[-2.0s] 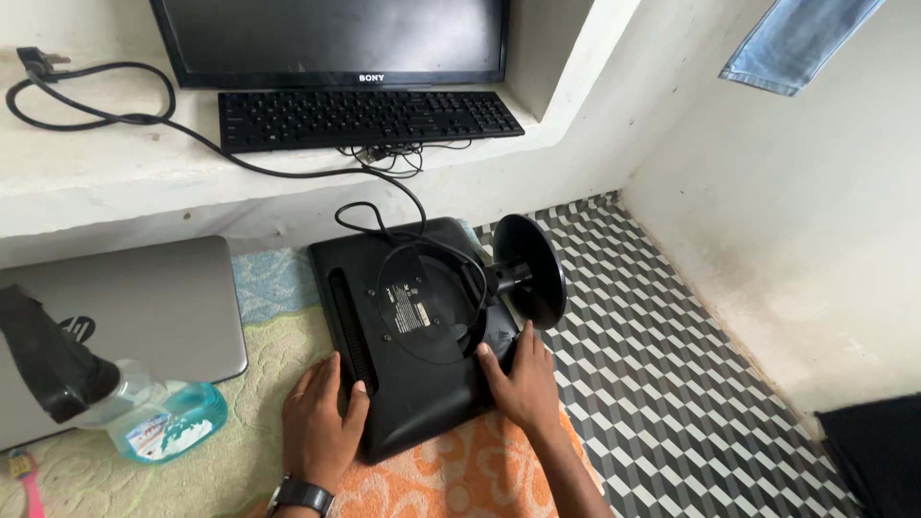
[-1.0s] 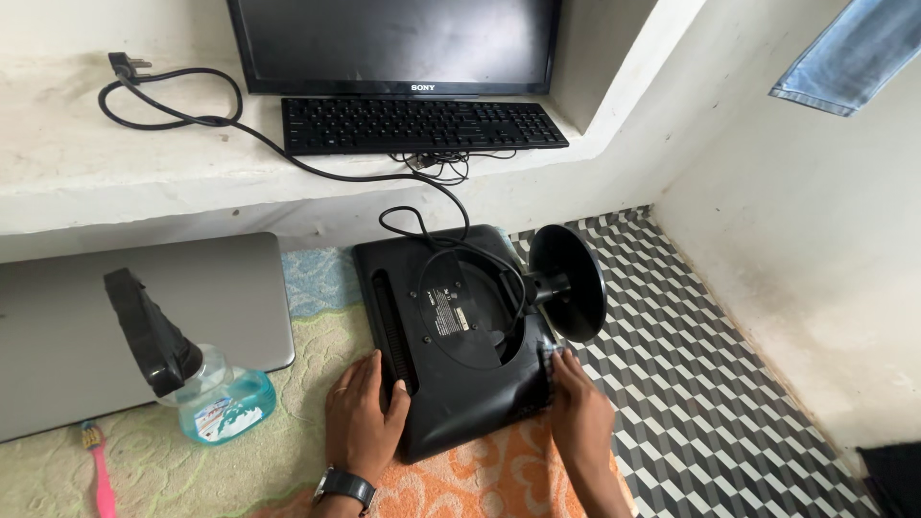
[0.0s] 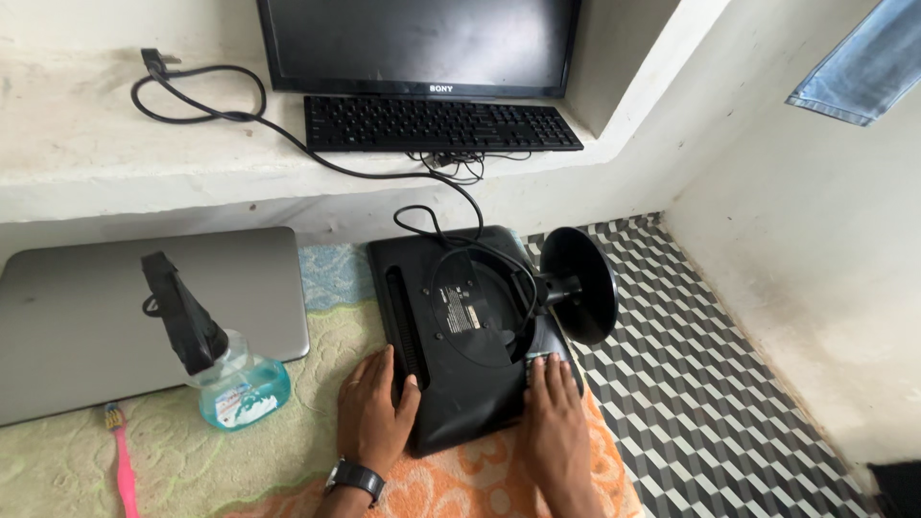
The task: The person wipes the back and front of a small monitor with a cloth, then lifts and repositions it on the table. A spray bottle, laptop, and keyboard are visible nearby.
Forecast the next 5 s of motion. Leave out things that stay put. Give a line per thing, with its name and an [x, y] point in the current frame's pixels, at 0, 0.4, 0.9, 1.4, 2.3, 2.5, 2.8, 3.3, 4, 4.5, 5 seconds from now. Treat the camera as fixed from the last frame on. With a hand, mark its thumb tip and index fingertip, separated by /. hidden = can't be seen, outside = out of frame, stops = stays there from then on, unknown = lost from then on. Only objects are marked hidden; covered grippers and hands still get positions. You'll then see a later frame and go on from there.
small dark checked cloth: [540, 360] [537, 316] [527, 373] [536, 382] [535, 348] [538, 369] [542, 333] [558, 325] [545, 391] [460, 379] [497, 365]
right hand: [532, 392]/[541, 360] [530, 335]/[538, 310] [484, 403]/[544, 349] [531, 379]/[553, 350] [532, 375]/[540, 348] [526, 400]/[544, 368] [540, 346]/[558, 323] [567, 329]/[563, 323] [514, 389]/[577, 375] [428, 417]/[440, 373] [498, 380]/[503, 345]

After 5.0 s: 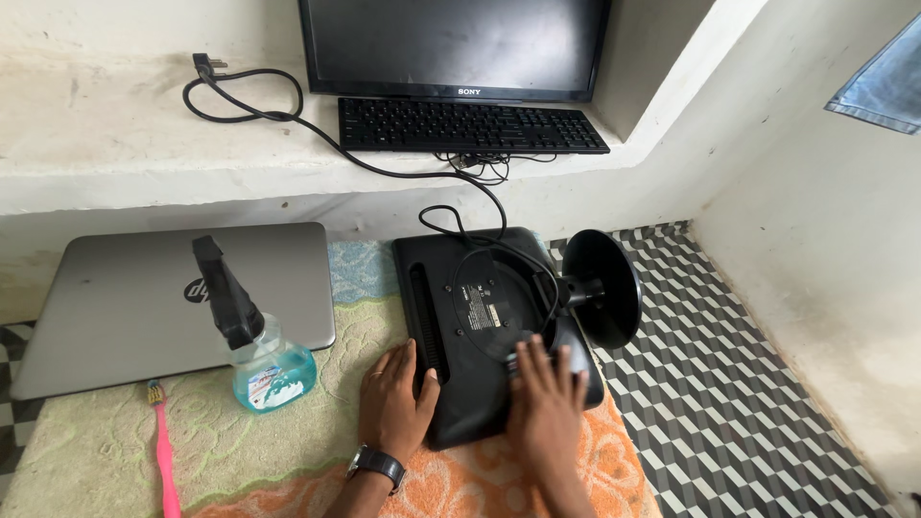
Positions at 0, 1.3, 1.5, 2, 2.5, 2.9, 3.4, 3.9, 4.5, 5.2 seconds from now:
small dark checked cloth: [517, 361] [507, 343] [504, 341] [486, 286] [477, 327] [458, 308] [466, 251] [475, 264] [488, 310] [497, 354]
right hand: [518, 376]/[524, 341] [525, 352]/[527, 337] [518, 355]/[509, 337] [506, 298]/[489, 280] [508, 343]/[485, 330] [482, 325]/[463, 307] [490, 262]/[472, 249] [503, 279]/[479, 258] [515, 321]/[497, 307] [534, 377]/[507, 352]

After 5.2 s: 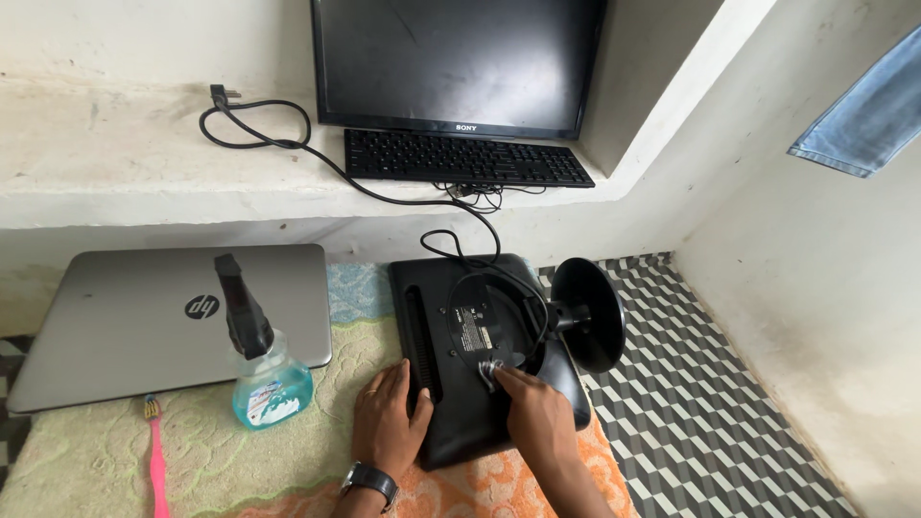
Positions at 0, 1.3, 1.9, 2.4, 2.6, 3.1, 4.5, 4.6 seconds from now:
small dark checked cloth: [489, 373] [554, 364] [552, 360] [506, 300] [494, 293] [512, 333] [489, 274] [490, 275]
black power cord with plug: [452, 203] [449, 203] [405, 225] [398, 228] stops
left hand: [423, 392]/[404, 360] [541, 334]/[549, 290] [529, 355]/[506, 363] [523, 365]/[501, 370] [522, 368]/[499, 373] [523, 370]/[499, 374] stops
right hand: [525, 396]/[498, 370] [576, 382]/[561, 359] [563, 372]/[560, 354] [526, 305]/[518, 296] [505, 296]/[492, 291] [517, 347]/[509, 336] [498, 291]/[490, 276] [499, 291]/[494, 283]

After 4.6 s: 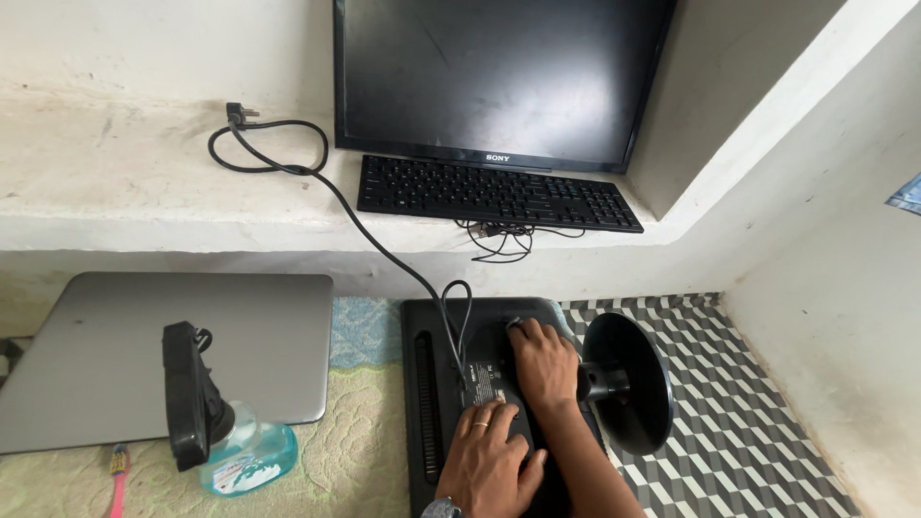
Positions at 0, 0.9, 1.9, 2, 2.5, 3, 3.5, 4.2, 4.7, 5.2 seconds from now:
small dark checked cloth: [514, 325] hidden [539, 423] [539, 421] [540, 393] [584, 432] [554, 470] [603, 458] [574, 426] [562, 365]
right hand: [523, 345]/[517, 335] [546, 375]/[548, 379] [549, 436]/[539, 415] [549, 422]/[532, 411] [542, 395]/[542, 384] [592, 446]/[590, 435] [568, 493]/[555, 464] [612, 466]/[616, 449] [581, 445]/[576, 421] [559, 366]/[568, 354]

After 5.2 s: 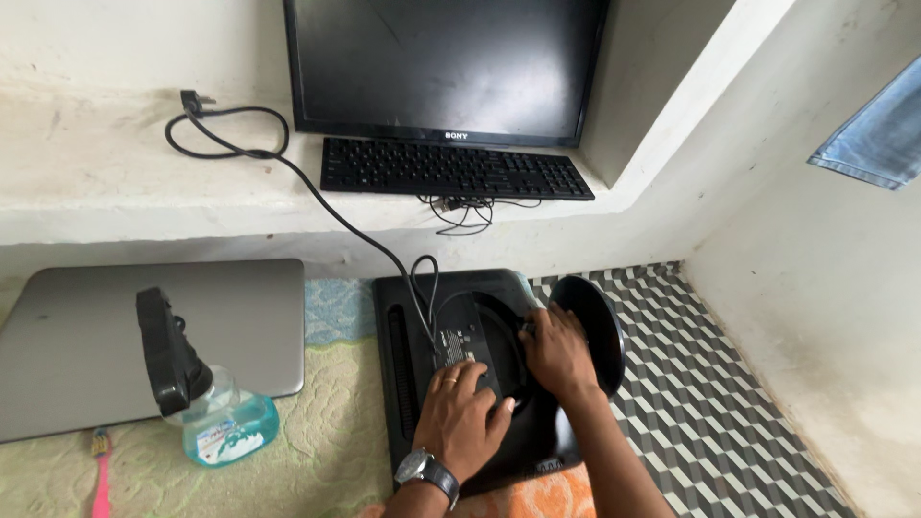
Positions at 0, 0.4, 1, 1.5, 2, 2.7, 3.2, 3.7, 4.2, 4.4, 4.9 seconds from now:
small dark checked cloth: [528, 328] [538, 338] [536, 335] [539, 314] [563, 338] [566, 340] [567, 341] [555, 338] [520, 320] [520, 326] [526, 352]
right hand: [525, 328]/[534, 317] [545, 346]/[550, 319] [554, 337]/[543, 322] [549, 311]/[539, 313] [573, 364]/[560, 340] [565, 322]/[562, 326] [572, 354]/[570, 339] [568, 345]/[567, 332] [542, 327]/[530, 320] [537, 338]/[528, 322] [558, 354]/[530, 348]

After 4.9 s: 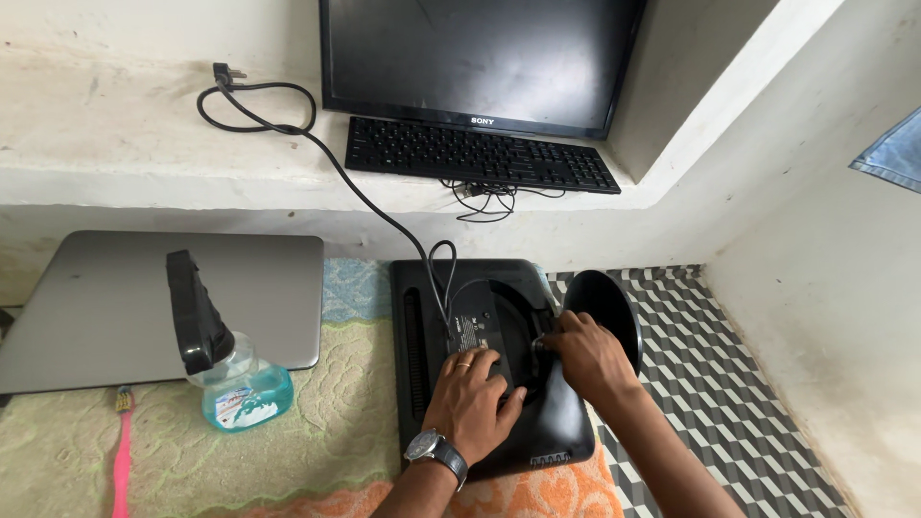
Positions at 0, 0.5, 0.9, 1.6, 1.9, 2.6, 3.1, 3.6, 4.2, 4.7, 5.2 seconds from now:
small dark checked cloth: [541, 344] [547, 339] [527, 338] [545, 376] [563, 398] [571, 395] [521, 286] [525, 302] [533, 274] [543, 293] [516, 266]
right hand: [574, 347]/[545, 340] [567, 338]/[547, 334] [553, 342]/[527, 332] [567, 397]/[551, 372] [576, 422]/[563, 398] [594, 413]/[578, 394] [540, 305]/[527, 278] [536, 319]/[529, 296] [553, 295]/[535, 270] [558, 300]/[545, 282] [528, 266]/[517, 259]

